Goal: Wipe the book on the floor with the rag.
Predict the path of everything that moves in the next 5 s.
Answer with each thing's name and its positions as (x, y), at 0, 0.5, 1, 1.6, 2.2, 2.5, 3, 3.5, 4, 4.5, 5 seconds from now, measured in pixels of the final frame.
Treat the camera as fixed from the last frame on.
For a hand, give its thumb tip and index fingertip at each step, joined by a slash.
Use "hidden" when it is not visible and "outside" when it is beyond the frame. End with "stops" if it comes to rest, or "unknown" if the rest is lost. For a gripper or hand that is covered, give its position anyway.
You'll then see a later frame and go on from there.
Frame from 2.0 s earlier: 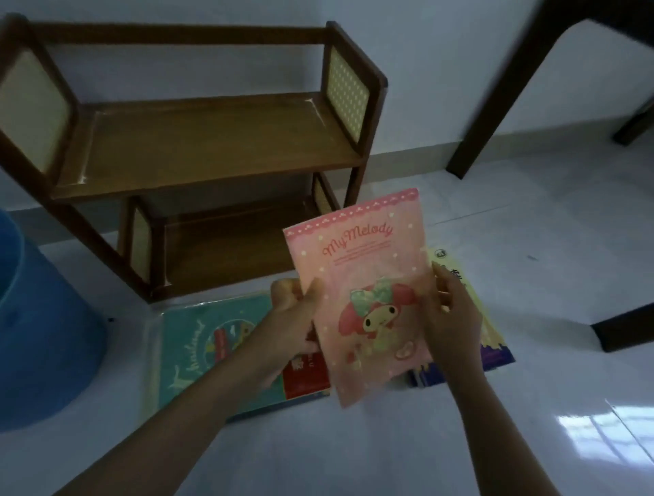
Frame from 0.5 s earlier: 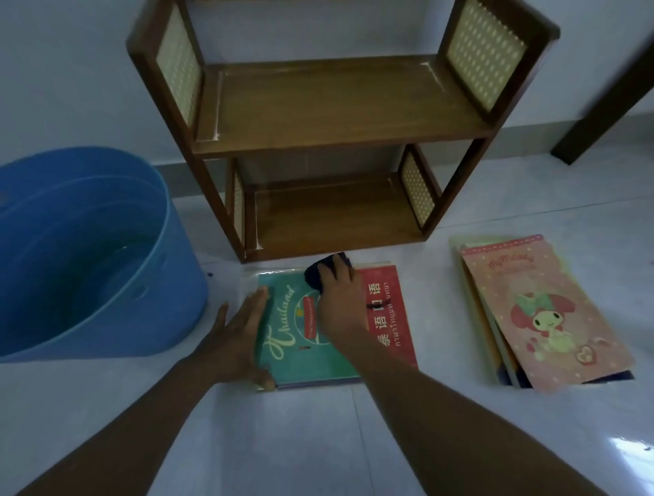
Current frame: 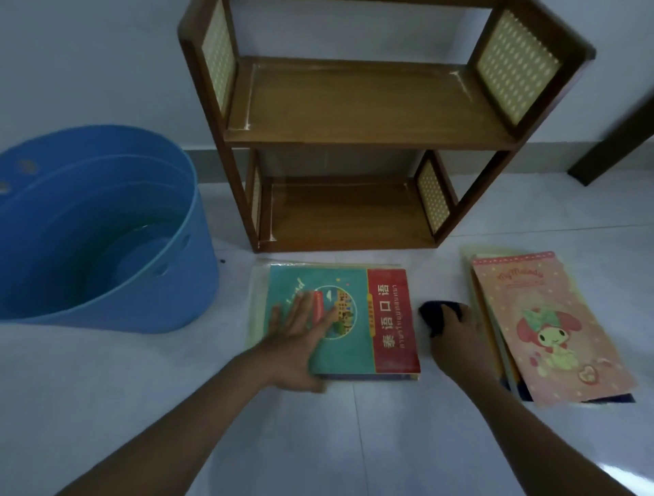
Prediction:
teal and red Thailand book: (342, 321) (346, 299) (356, 322) (343, 330) (341, 331) (339, 339) (344, 333) (372, 308) (366, 280) (556, 325) (549, 327)
dark navy rag: (439, 315) (469, 331) (469, 331) (448, 308) (328, 296) (340, 258) (436, 331) (466, 359) stops
left hand: (329, 385)/(334, 300) (344, 313)/(343, 310) (314, 332)/(301, 345) (308, 352)/(287, 290) (313, 354)/(280, 284) (308, 350)/(276, 281) (306, 355)/(291, 286) (324, 319)/(344, 300) (305, 282)/(317, 271) (508, 299)/(495, 283) (482, 311)/(445, 250)
right hand: (432, 327)/(436, 303) (449, 332)/(457, 293) (389, 293)/(392, 271) (446, 324)/(439, 296) (329, 331)/(317, 296) (344, 281)/(337, 249) (430, 365)/(433, 331) (475, 330)/(470, 293) (403, 300)/(402, 284) (605, 313)/(602, 301) (528, 323)/(546, 288)

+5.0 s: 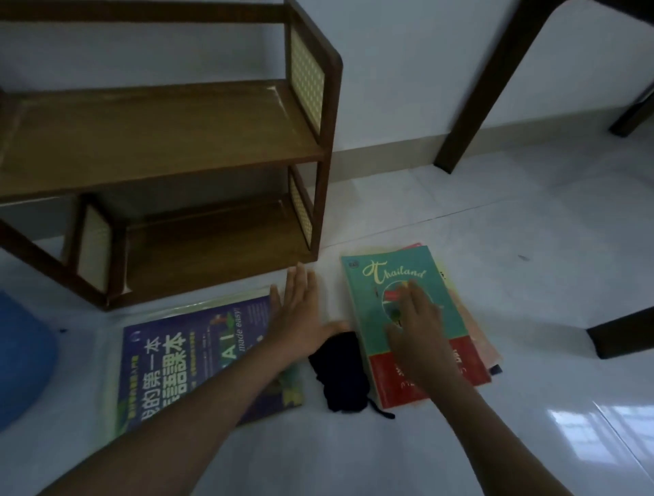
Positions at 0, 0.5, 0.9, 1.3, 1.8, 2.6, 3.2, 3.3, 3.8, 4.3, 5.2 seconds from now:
purple Thai textbook in plastic sleeve: (202, 363) (202, 363) (202, 363) (202, 363) (202, 368) (207, 381) (199, 395) stops
dark navy rag: (342, 373) (255, 326) (198, 312) (220, 389) (325, 350) (328, 357) (311, 351) (274, 347) (160, 363) (212, 380) (334, 368)
left hand: (348, 321)/(308, 265) (148, 450)/(122, 344) (147, 454)/(119, 344) (154, 451)/(127, 345) (220, 433)/(211, 388) (159, 404)/(153, 420) (154, 443)/(139, 355) (154, 443)/(137, 355) (160, 444)/(121, 351) (159, 444)/(122, 347) (125, 473)/(140, 409)
right hand: (392, 323)/(403, 283) (262, 343)/(266, 314) (199, 334)/(195, 307) (237, 413)/(217, 392) (329, 377)/(330, 341) (237, 326)/(250, 328) (329, 371)/(328, 332) (292, 369)/(285, 334) (172, 394)/(155, 364) (231, 409)/(213, 384) (233, 365)/(251, 371)

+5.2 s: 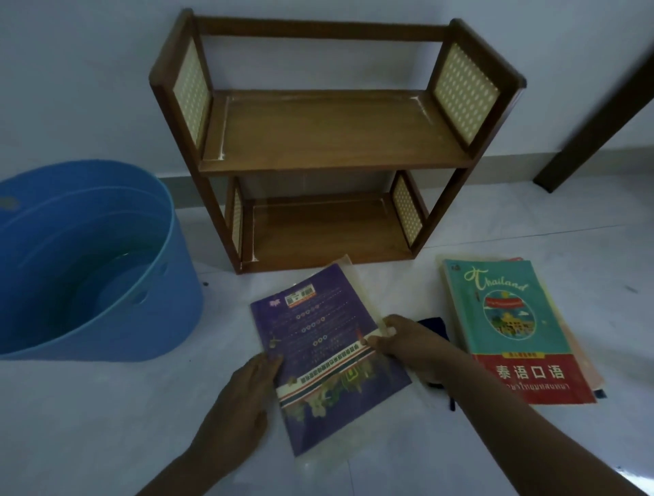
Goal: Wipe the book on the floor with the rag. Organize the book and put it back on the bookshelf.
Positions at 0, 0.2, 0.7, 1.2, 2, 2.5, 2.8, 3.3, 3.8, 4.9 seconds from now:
pink My Melody notebook: (589, 368) (589, 368) (589, 368) (589, 368) (589, 368) (589, 368) (589, 368) (589, 368) (589, 368) (543, 308)
teal and red Thailand book: (514, 328) (514, 328) (514, 328) (514, 328) (514, 328) (552, 333) (574, 295) (333, 347) (322, 349) (353, 346)
purple Thai textbook in plastic sleeve: (329, 353) (343, 336) (313, 298) (327, 316) (322, 343) stops
left hand: (266, 405)/(282, 357) (264, 341)/(293, 332) (258, 316)/(262, 313) (274, 306)/(273, 302) (448, 328)/(429, 312) (516, 327)/(526, 306) (493, 299)/(511, 267) (287, 345)/(291, 330) (292, 344)/(267, 308) (515, 304)/(512, 262)
right hand: (362, 335)/(371, 345) (393, 299)/(393, 317) (364, 311)/(371, 276) (382, 298)/(380, 289) (530, 305)/(525, 278) (560, 330)/(566, 327) (602, 306)/(623, 293) (365, 321)/(366, 308) (361, 328)/(366, 300) (574, 291)/(581, 289)

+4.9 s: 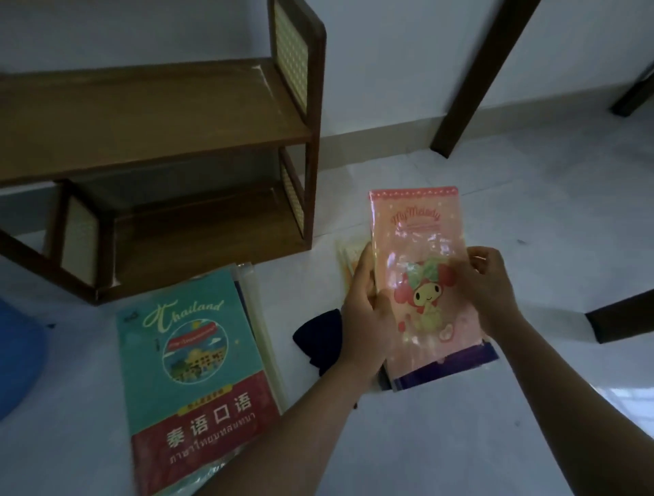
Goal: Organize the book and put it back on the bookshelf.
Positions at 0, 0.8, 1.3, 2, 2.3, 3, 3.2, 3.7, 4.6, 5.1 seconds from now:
pink My Melody notebook: (425, 281) (206, 371) (186, 366) (185, 352) (178, 366) (184, 335) (195, 374) (183, 403) (139, 77) (143, 97)
teal and red Thailand book: (199, 376) (199, 376) (232, 274) (177, 300) (173, 319) (191, 248) (199, 332) (187, 379) (176, 171) (170, 161)
purple Thai textbook in plastic sleeve: (255, 332) (255, 332) (170, 250) (182, 272) (176, 292) (170, 216) (196, 312) (186, 360) (212, 157) (166, 166)
left hand: (385, 286)/(375, 241) (155, 386)/(109, 361) (136, 344)/(126, 326) (137, 373)/(117, 333) (93, 397)/(75, 320) (11, 379)/(27, 316) (98, 415)/(88, 389) (94, 420)/(98, 397) outside (27, 156)/(3, 90)
right hand: (450, 258)/(459, 254) (227, 352)/(255, 321) (194, 365)/(222, 318) (215, 366)/(224, 325) (226, 371)/(234, 332) (256, 392)/(258, 342) (267, 362)/(268, 355) (232, 387)/(243, 383) (208, 58)/(229, 34) (226, 106)/(237, 81)

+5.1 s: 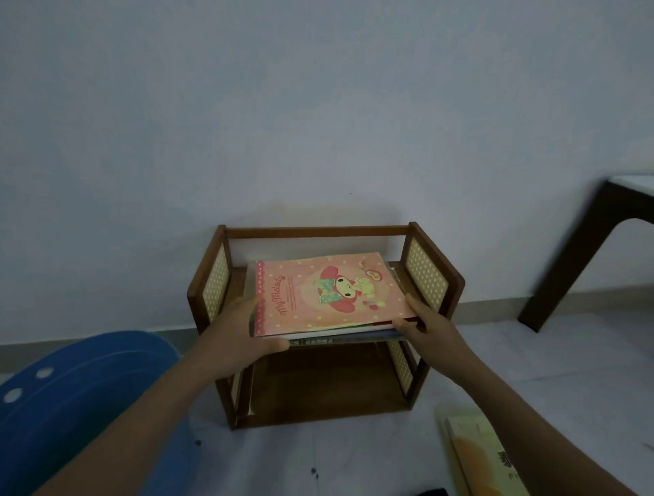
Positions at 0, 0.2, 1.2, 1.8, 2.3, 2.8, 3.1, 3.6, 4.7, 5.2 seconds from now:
pink My Melody notebook: (329, 292) (329, 289) (323, 283) (320, 277) stops
purple Thai textbook in plastic sleeve: (337, 340) (335, 337) (331, 329) (325, 334) stops
stack of yellow Thai books: (485, 458) (485, 458) (485, 458) (485, 458) outside outside outside outside (338, 484) (329, 454)
left hand: (289, 340)/(285, 302) (278, 332)/(264, 294) (265, 319)/(260, 290) (459, 439)/(433, 396) (482, 457)/(451, 442) (509, 430)/(478, 400) (405, 448)/(372, 395) outside/(281, 476) (294, 482)/(281, 442) unknown
right hand: (396, 317)/(397, 297) (385, 334)/(399, 293) (386, 320)/(396, 293) (519, 442)/(526, 404) (546, 484)/(564, 494) (587, 468)/(571, 445) (455, 474)/(453, 435) outside/(356, 494) outside/(377, 476) unknown

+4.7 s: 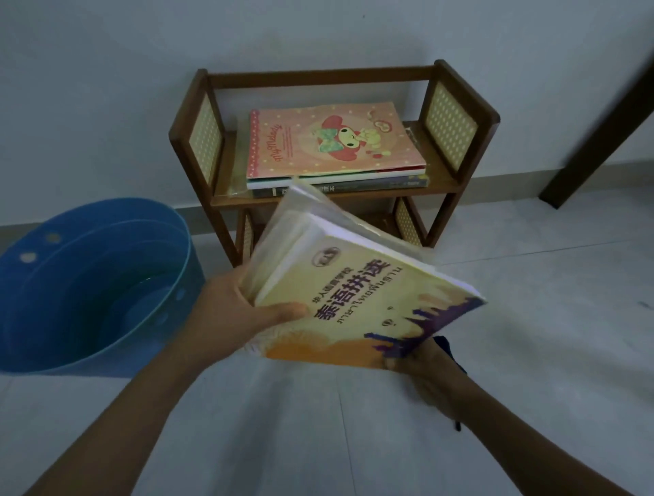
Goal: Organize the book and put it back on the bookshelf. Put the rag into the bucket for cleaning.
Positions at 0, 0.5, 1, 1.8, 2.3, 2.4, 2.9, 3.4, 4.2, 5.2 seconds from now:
stack of yellow Thai books: (353, 297) (343, 291) (336, 286) (329, 251) (329, 242) (329, 244) (322, 251) stops
dark navy rag: (448, 356) (448, 356) (448, 356) (448, 356) (448, 356) (448, 356) (416, 338) (229, 180) (20, 370) (110, 364)

